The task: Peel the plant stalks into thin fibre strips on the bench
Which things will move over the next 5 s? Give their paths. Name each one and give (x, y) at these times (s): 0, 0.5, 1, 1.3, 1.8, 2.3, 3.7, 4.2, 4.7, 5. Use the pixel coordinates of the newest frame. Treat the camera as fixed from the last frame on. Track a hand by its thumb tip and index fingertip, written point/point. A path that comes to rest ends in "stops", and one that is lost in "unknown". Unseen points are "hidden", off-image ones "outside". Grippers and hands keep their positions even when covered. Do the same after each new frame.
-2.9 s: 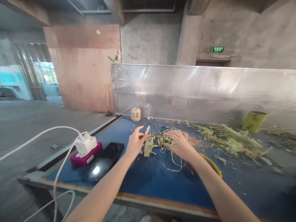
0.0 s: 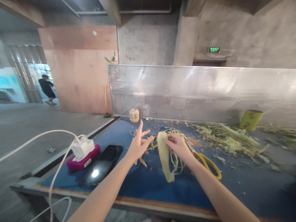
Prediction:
pale green plant fibre strip: (164, 155) (160, 159) (160, 162) (162, 163) (163, 164) (164, 160) (204, 166) (155, 146) (160, 157) (149, 143)
left hand: (152, 137)/(140, 120) (157, 144)/(152, 128) (157, 146)/(155, 131) (156, 148)/(155, 131) (158, 148)/(156, 132) (158, 143)/(157, 133) (149, 140)/(150, 132) (148, 141)/(152, 132) (154, 139)/(154, 131) (145, 122)/(142, 111)
right hand: (165, 140)/(165, 140) (159, 145)/(160, 146) (161, 148)/(165, 151) (163, 150)/(167, 152) (161, 151)/(166, 153) (162, 143)/(166, 150) unknown

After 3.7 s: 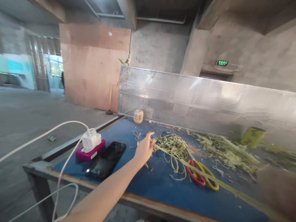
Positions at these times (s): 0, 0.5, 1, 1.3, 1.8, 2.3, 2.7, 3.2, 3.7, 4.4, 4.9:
pale green plant fibre strip: (203, 174) (158, 148) (163, 159) (157, 144) (165, 155) (170, 159) (174, 157) (176, 159) (175, 165) (184, 171) (181, 166)
left hand: (153, 142)/(154, 134) (153, 142)/(157, 134) (160, 141)/(160, 133) (155, 125)/(153, 114) (167, 137)/(164, 129) (169, 145)/(167, 138) (170, 143)/(165, 135) (171, 142)/(167, 133) (173, 146)/(170, 134) (167, 151)/(169, 138) (166, 149)/(170, 135)

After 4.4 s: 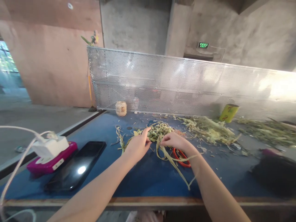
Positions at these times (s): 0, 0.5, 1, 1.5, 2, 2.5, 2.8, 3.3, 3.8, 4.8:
pale green plant fibre strip: (170, 158) (166, 155) (162, 147) (158, 141) (159, 144) (158, 147) (158, 148) (157, 147) (156, 147) (165, 140)
left hand: (150, 143)/(152, 128) (150, 140)/(152, 125) (148, 128)/(142, 121) (152, 130)/(151, 126) (155, 136)/(153, 125) (153, 136)/(148, 122) (153, 133)/(144, 117) (151, 131)/(141, 116) (153, 133)/(138, 115) (66, 186)/(87, 155)
right hand: (160, 145)/(163, 148) (159, 141)/(160, 144) (163, 128)/(162, 130) (162, 125)/(162, 127) (160, 126)/(162, 128) (158, 127)/(161, 131) (155, 130)/(157, 134) (156, 129)/(158, 133) (158, 128)/(159, 133) (169, 121)/(171, 123)

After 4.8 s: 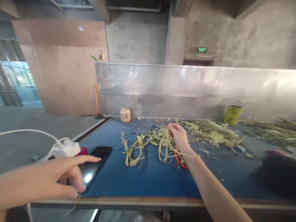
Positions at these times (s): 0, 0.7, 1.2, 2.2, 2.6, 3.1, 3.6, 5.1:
pale green plant fibre strip: (166, 143) (162, 149) (163, 149) (164, 145) (161, 149) (161, 150) (161, 152) (148, 158)
left hand: (82, 182)/(98, 157) (161, 143)/(158, 130) (160, 142)/(159, 132) unknown
right hand: (169, 125)/(171, 127) (160, 130)/(164, 132) (160, 131)/(164, 132) (165, 131)/(164, 132) (159, 134)/(159, 137) (158, 134)/(159, 134) (156, 136)/(158, 131) (189, 159)/(190, 153)

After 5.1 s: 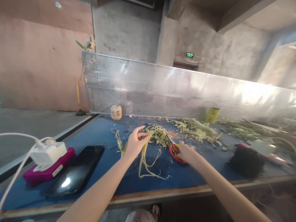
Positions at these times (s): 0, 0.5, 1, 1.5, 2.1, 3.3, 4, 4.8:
pale green plant fibre strip: (145, 155) (142, 155) (141, 157) (143, 157) (140, 158) (140, 155) (140, 151) (154, 129)
scissors with red and yellow handles: (177, 150) (185, 140) (172, 146) (174, 149) (174, 150) (177, 149) (188, 146) (188, 146)
left hand: (151, 136)/(145, 127) (149, 134)/(145, 126) (149, 133)/(144, 125) (153, 137)/(148, 125) (153, 138)/(148, 125) (145, 131)/(140, 122) (148, 132)/(135, 121) (150, 136)/(148, 128)
right hand: (181, 155)/(181, 149) (184, 140)/(190, 132) (170, 153)/(174, 136) (174, 154)/(175, 138) (173, 156)/(174, 141) (176, 152)/(178, 137) (164, 133)/(164, 131) (162, 120)/(160, 120)

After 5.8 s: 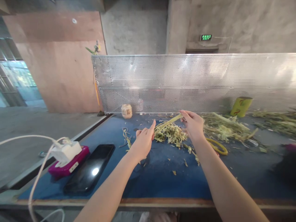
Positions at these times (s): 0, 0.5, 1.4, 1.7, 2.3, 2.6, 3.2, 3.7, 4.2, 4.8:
pale green plant fibre strip: (169, 121) (160, 135) (135, 152) (140, 142) (137, 137) (138, 136) (139, 139) (143, 138) (166, 150) (164, 152)
short length of twine: (125, 134) (125, 134) hidden hidden hidden hidden (123, 124) (145, 139) (152, 126) (147, 149)
left hand: (149, 137)/(156, 122) (148, 140)/(154, 121) (124, 129)/(114, 107) (118, 149)/(119, 126) (117, 144)/(121, 125) (119, 146)/(125, 126) (119, 111)/(112, 91) (148, 117)/(148, 96) (155, 131)/(146, 108) (155, 130)/(141, 112)
right hand: (182, 112)/(179, 112) (162, 137)/(152, 125) (156, 136)/(153, 139) (134, 167)/(132, 168) (138, 155)/(135, 155) (140, 154)/(138, 154) (148, 143)/(145, 144) (153, 132)/(149, 135) (158, 124)/(157, 131) (155, 125)/(159, 131)

